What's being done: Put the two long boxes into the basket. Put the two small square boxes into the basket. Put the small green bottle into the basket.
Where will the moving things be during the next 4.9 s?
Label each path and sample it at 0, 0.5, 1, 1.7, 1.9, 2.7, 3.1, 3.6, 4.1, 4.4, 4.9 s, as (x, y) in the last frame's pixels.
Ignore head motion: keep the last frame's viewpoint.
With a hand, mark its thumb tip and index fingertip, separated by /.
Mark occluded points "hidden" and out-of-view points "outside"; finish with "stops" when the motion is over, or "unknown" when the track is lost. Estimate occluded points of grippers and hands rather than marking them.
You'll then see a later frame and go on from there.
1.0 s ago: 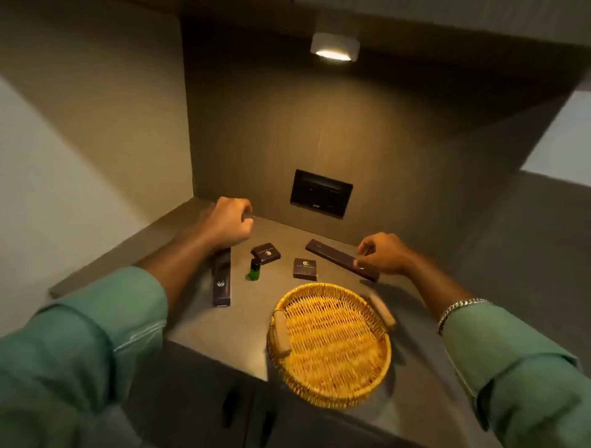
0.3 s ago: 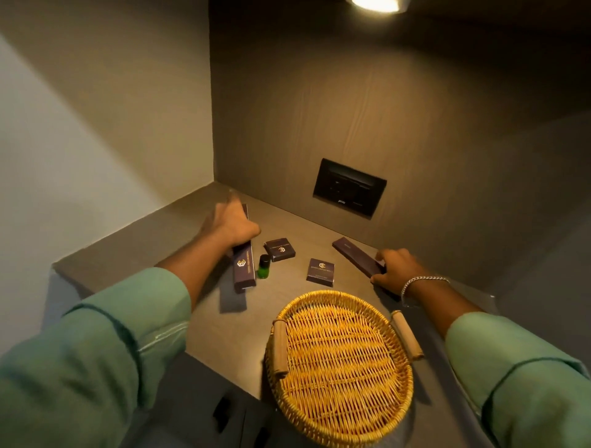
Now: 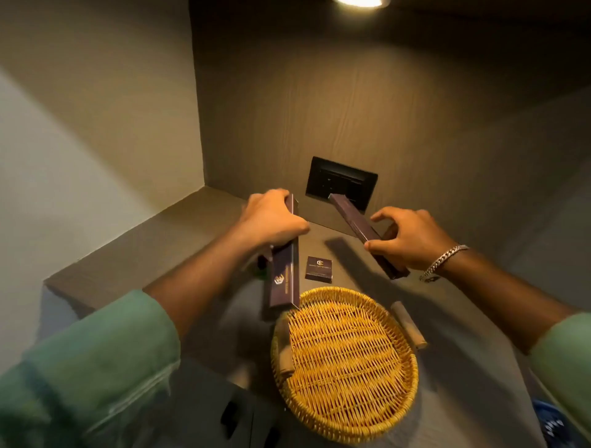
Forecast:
long dark brown box: (285, 254) (305, 330) (307, 340) (305, 333) stops
long dark brown box: (367, 234) (364, 319) (365, 332) (379, 341) stops
small square brown box: (273, 249) (273, 249) (273, 249) (285, 246) (284, 247) (312, 242) (353, 305) (344, 346) (340, 357) (341, 351) (341, 351)
small square brown box: (319, 269) (319, 269) (319, 269) (319, 269) (319, 269) (350, 256) (368, 381) (351, 398) (360, 407) (359, 402) (359, 402)
left hand: (306, 225)/(289, 195) (321, 295)/(306, 257) (324, 305)/(306, 276) (286, 257)/(285, 237) (283, 257)/(282, 237) (316, 260)/(324, 219) (353, 325)/(367, 289) (342, 372)/(356, 330) (356, 339)/(368, 311) (315, 337)/(319, 312) (309, 378)/(305, 350)
right hand: (366, 245)/(372, 217) (354, 331)/(366, 315) (356, 346)/(368, 324) (328, 270)/(325, 250) (330, 266)/(327, 245) (351, 273)/(350, 249) (378, 415)/(356, 356) (365, 419)/(352, 381) (363, 394)/(360, 367) (336, 292)/(339, 280) (259, 271)/(255, 258)

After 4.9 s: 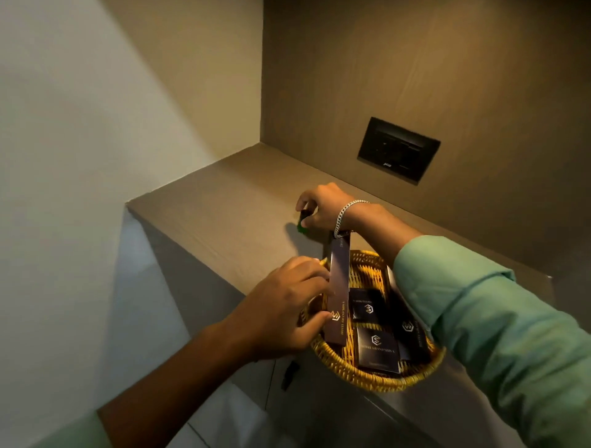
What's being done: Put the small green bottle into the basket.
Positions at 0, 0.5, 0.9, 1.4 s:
small green bottle with black cap: (304, 221) (358, 226) (371, 277) (370, 272)
right hand: (301, 223)/(299, 211) (358, 228)/(351, 214) (373, 275)/(362, 265) (383, 270)/(373, 227)

